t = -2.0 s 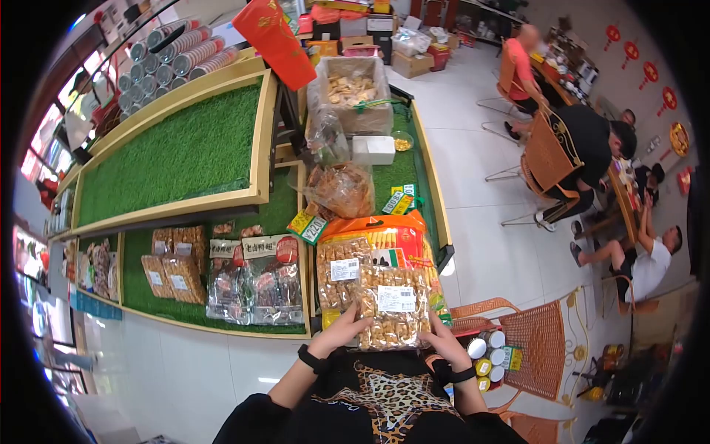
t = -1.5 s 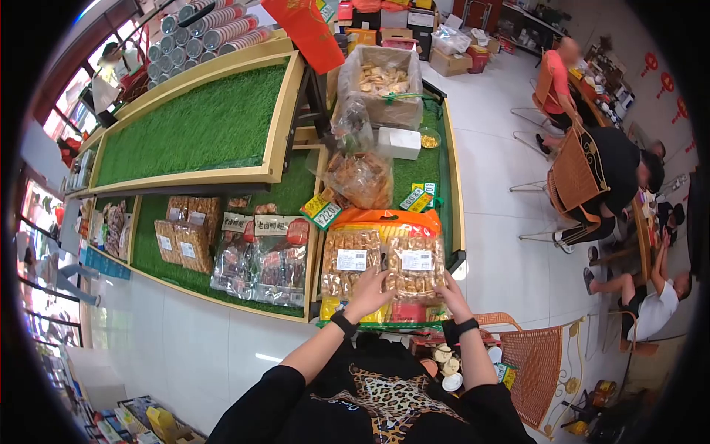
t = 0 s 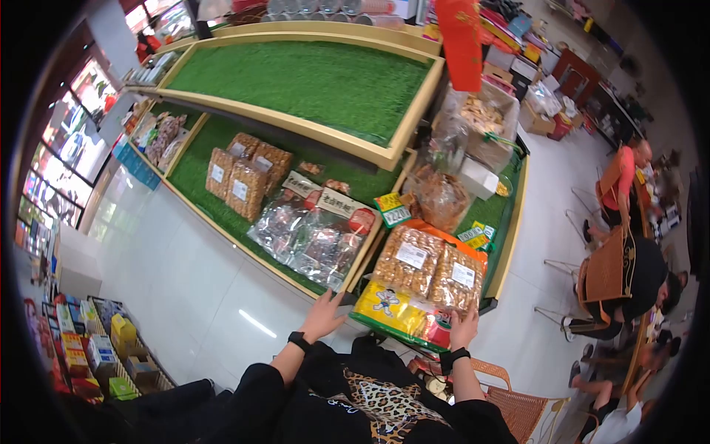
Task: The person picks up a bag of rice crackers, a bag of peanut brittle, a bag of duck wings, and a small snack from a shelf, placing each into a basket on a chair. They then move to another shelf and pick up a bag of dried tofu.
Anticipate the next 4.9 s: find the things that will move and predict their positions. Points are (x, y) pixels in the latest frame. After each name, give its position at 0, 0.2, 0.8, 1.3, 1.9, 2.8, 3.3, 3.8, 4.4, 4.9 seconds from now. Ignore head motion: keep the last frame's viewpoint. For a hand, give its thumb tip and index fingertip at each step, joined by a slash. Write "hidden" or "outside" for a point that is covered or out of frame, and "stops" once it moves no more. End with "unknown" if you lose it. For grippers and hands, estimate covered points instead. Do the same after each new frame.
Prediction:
clear pack of golden brittle snacks: (220, 173) (220, 173) (220, 173) (220, 173) (220, 173) (220, 173) (220, 172) (220, 190) (216, 198) (206, 187)
left hand: (345, 317)/(341, 292) (305, 320)/(295, 298) (187, 327)/(181, 313) (166, 329)/(165, 321) (131, 254)/(138, 251) (169, 151)/(176, 152) (204, 153)/(212, 153) (206, 172)/(215, 166) (198, 173)/(207, 173) (188, 161)/(198, 162)
right hand: (453, 314)/(475, 301) (449, 314)/(473, 302) (299, 300)/(310, 284) (227, 278)/(228, 272) (197, 199)/(197, 199) (214, 169)/(217, 168) (218, 161)/(230, 153) (217, 186)/(229, 177) (210, 200)/(225, 202) (194, 192)/(209, 197)

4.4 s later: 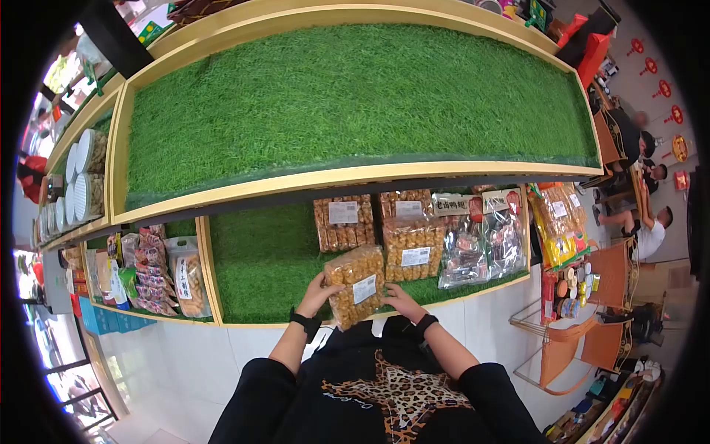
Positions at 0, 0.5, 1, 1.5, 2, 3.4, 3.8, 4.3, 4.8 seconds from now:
clear pack of golden brittle snacks: (356, 287) (377, 292) (496, 325) (541, 343) (569, 315) (579, 233) (564, 208) stops
left hand: (343, 287)/(336, 273) (356, 291)/(356, 276) (505, 334)/(499, 302) (548, 345)/(548, 322) (574, 311)/(573, 291) (582, 232)/(572, 224) (564, 216)/(549, 209) (559, 229)/(545, 222) (568, 259)/(554, 256)
right hand: (381, 299)/(385, 283) (413, 313)/(411, 298) (514, 356)/(512, 344) (545, 377)/(553, 362) (574, 349)/(579, 334) (596, 246)/(589, 233) (582, 227)/(578, 214) (578, 231)/(575, 216) (593, 241)/(594, 227)

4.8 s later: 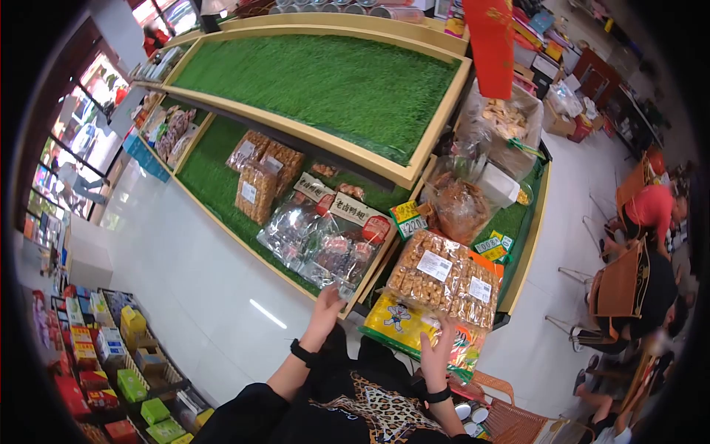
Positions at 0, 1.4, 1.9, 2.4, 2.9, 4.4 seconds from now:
clear pack of golden brittle snacks: (255, 193) (255, 193) (255, 193) (255, 193) (255, 193) (231, 172)
left hand: (343, 301)/(335, 284) (160, 318)/(161, 311) (148, 239)/(151, 232) (183, 200)/(188, 195) (211, 175)/(218, 176) (207, 170)/(225, 157)
right hand: (426, 335)/(442, 317) (213, 284)/(212, 277) (219, 217)/(221, 211) (244, 214)/(248, 208) (254, 212)/(265, 211) (218, 194)/(244, 187)

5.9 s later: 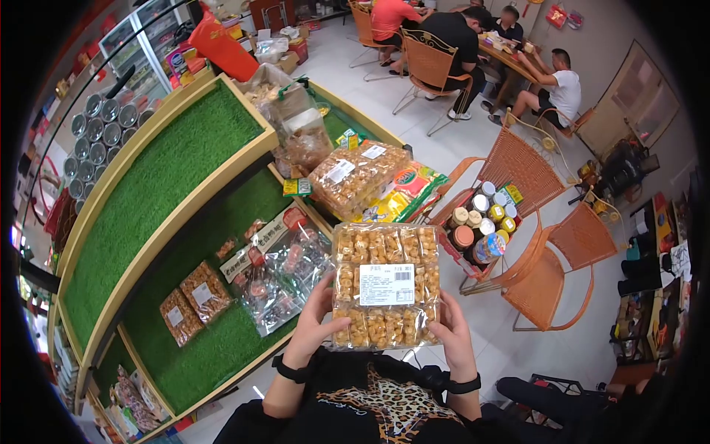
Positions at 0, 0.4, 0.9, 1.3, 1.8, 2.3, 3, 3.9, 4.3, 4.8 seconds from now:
clear pack of golden brittle snacks: (386, 285) (396, 223) (380, 200) (382, 161) (399, 157) (379, 145) stops
left hand: (351, 321)/(331, 273) (362, 252)/(344, 211) (357, 223)/(336, 194) (377, 182)/(344, 167) (402, 165)/(373, 161) (394, 142)/(370, 148) (390, 162)/(376, 160) (336, 362)/(322, 362) outside outside
right hand: (430, 323)/(440, 289) (440, 258)/(447, 230) (423, 216)/(424, 198) (423, 158)/(414, 145) (431, 151)/(419, 145) (398, 142)/(396, 140) (399, 149)/(397, 147) (368, 221)/(359, 197) (342, 328)/(326, 317) (307, 317)/(297, 313)

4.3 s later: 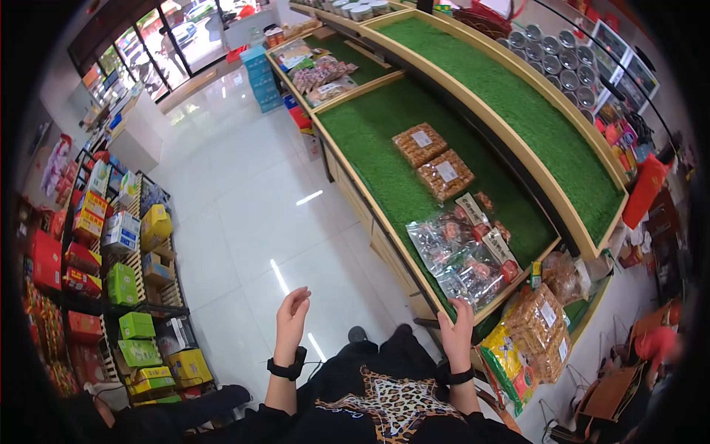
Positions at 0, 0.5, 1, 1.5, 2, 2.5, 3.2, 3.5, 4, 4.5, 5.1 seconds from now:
left hand: (307, 301)/(306, 289) (289, 262)/(289, 251) (318, 254)/(322, 244) (323, 286)/(329, 277) (319, 268)/(325, 256) (366, 201)/(369, 186) (402, 143)/(405, 137) (418, 143)/(422, 147) (432, 170)/(426, 166) (419, 173)/(409, 182) (422, 168)/(423, 171)
right hand: (442, 315)/(453, 302) (447, 283)/(453, 273) (497, 326)/(504, 318) (554, 430)/(565, 417) (527, 365)/(530, 352) (549, 296)/(547, 289) (499, 211)/(497, 207) (460, 181)/(458, 181) (438, 203)/(447, 210) (439, 184)/(435, 198) (439, 194)/(440, 203)

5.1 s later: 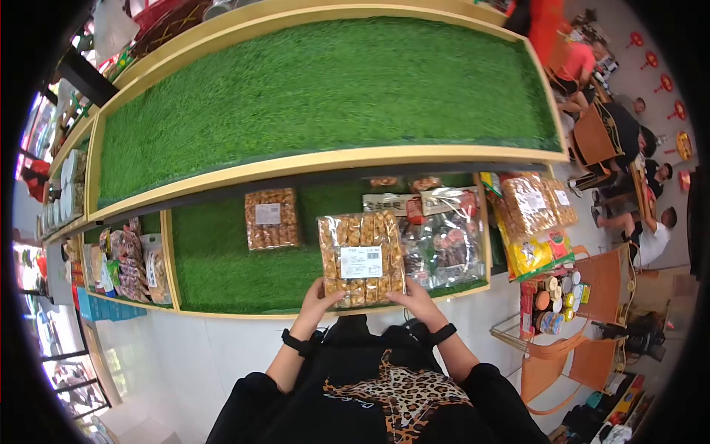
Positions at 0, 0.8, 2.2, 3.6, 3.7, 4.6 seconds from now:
clear pack of golden brittle snacks: (362, 260) (515, 320) (548, 206) (530, 201) stops
left hand: (342, 291)/(338, 279) (503, 360)/(494, 335) (561, 227)/(547, 223) (525, 236)/(509, 230) (530, 242)/(513, 237) (426, 419)/(409, 414)
right hand: (389, 292)/(389, 282) (529, 356)/(526, 343) (575, 227)/(567, 231) (570, 225)/(569, 214) (573, 230)/(575, 216) (495, 351)/(493, 338)

